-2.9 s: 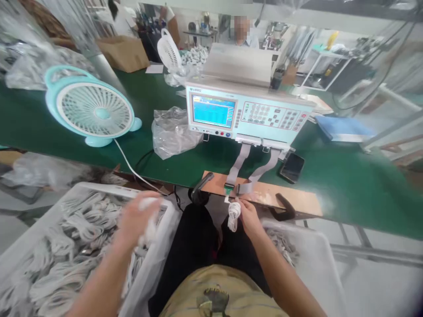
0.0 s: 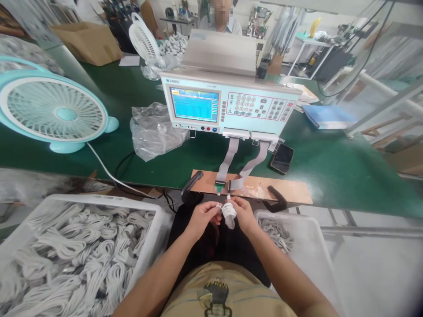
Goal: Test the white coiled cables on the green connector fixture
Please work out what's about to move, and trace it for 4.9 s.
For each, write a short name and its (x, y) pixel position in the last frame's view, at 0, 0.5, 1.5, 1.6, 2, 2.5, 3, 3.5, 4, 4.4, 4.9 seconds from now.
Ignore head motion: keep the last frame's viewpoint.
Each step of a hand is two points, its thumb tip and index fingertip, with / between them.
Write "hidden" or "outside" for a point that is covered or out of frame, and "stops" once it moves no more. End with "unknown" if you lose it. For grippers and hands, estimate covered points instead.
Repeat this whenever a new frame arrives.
white coiled cable: hidden hidden hidden hidden hidden (80, 252) (216, 229) (222, 237) (224, 243) (228, 223) (227, 215)
left hand: (220, 209)/(223, 207) (219, 200)/(220, 209) (108, 242)/(109, 236) unknown
right hand: (228, 200)/(227, 205) (228, 199)/(226, 202) (226, 201)/(227, 199) (226, 202)/(227, 200) (225, 202)/(226, 199) (227, 198)/(224, 198) (226, 200)/(227, 206) (248, 227)/(243, 227) (224, 234)/(224, 241) (231, 208)/(229, 212) (228, 201)/(227, 207)

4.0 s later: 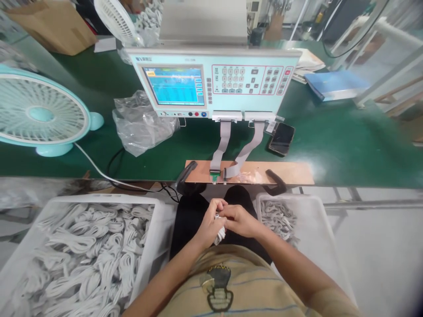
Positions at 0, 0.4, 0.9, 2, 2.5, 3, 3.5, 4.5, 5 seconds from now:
white coiled cable: (220, 231) (225, 211) (223, 203) (221, 200) (222, 201) (220, 200) (222, 203) hidden hidden
white coiled cable: hidden hidden hidden hidden hidden (87, 237) (207, 216) (224, 223) (221, 209)
left hand: (226, 218)/(223, 211) (224, 202)/(221, 205) (217, 194)/(218, 201) (216, 187)/(219, 193) (123, 231)/(119, 227) (78, 227)/(79, 216) (217, 185)/(218, 192) (219, 204)/(223, 199) (218, 201)/(218, 200)
right hand: (221, 222)/(221, 229) (227, 196)/(226, 199) (223, 189)/(223, 195) (222, 186)/(222, 191) (222, 189)/(224, 187) (220, 186)/(219, 188) (221, 185)/(220, 192) (223, 211)/(219, 210) (225, 195)/(223, 197)

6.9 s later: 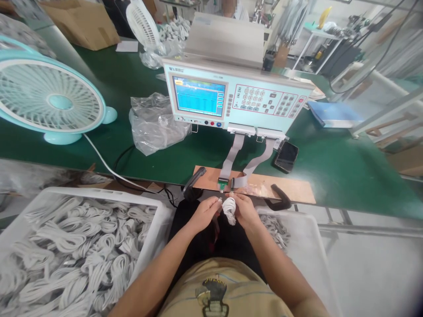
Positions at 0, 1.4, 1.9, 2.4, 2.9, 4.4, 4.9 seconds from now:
white coiled cable: (229, 210) (227, 208) (227, 208) (226, 208) (240, 229) hidden hidden
left hand: (222, 202)/(223, 210) (170, 199)/(175, 200) (53, 232)/(47, 229) unknown

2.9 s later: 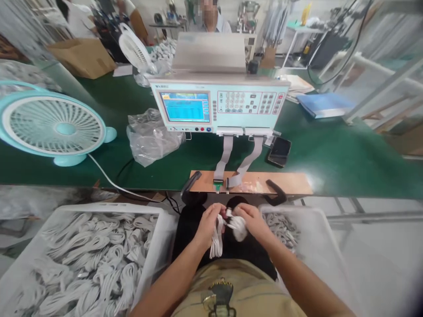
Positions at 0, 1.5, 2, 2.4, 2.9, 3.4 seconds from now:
white coiled cable: (217, 238) (222, 241) (218, 241) (227, 212) (227, 209) (227, 208)
left hand: (220, 206)/(222, 210) (227, 233)/(225, 226) (220, 215)/(217, 222) (223, 203)/(223, 208) (217, 203)/(220, 209) (218, 197)/(219, 206)
right hand: (239, 209)/(239, 218) (225, 229)/(228, 228) (222, 232)/(219, 234) (228, 200)/(225, 203) (226, 196)/(225, 200) (225, 195)/(223, 196)

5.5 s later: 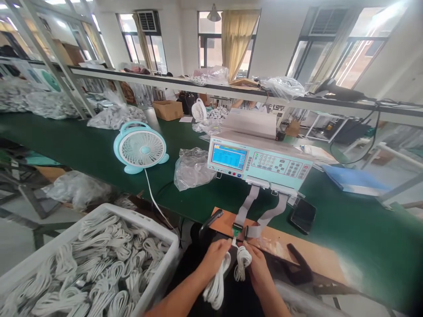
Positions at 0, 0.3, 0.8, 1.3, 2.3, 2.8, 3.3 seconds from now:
white coiled cable: (243, 262) (243, 263) (274, 301) hidden hidden hidden hidden
white coiled cable: (217, 284) (228, 281) (223, 294) (245, 280) (235, 280) (239, 263) (239, 262)
left hand: (232, 240)/(232, 251) (239, 236)/(238, 249) (232, 250)/(238, 263) (241, 262)/(242, 254) (233, 267)/(233, 269) (240, 252)/(238, 252) (236, 245)/(236, 256)
right hand: (244, 242)/(239, 245) (245, 242)/(241, 246) (267, 281)/(269, 293) (246, 277)/(244, 268) (242, 269)/(237, 268) (244, 250)/(243, 255) (244, 245)/(244, 251)

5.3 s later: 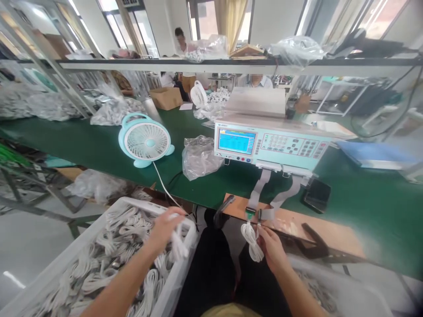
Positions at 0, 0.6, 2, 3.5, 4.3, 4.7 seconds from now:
white coiled cable: (178, 243) (241, 259) (257, 250) (257, 243) stops
left hand: (181, 216)/(180, 214) (253, 225)/(250, 231) (257, 242)/(255, 241) (251, 226)/(251, 235) (251, 225)/(253, 229) (250, 225)/(253, 227)
right hand: (258, 227)/(254, 227) (257, 228)/(257, 237) (262, 237)/(260, 243) (260, 226)/(258, 232) stops

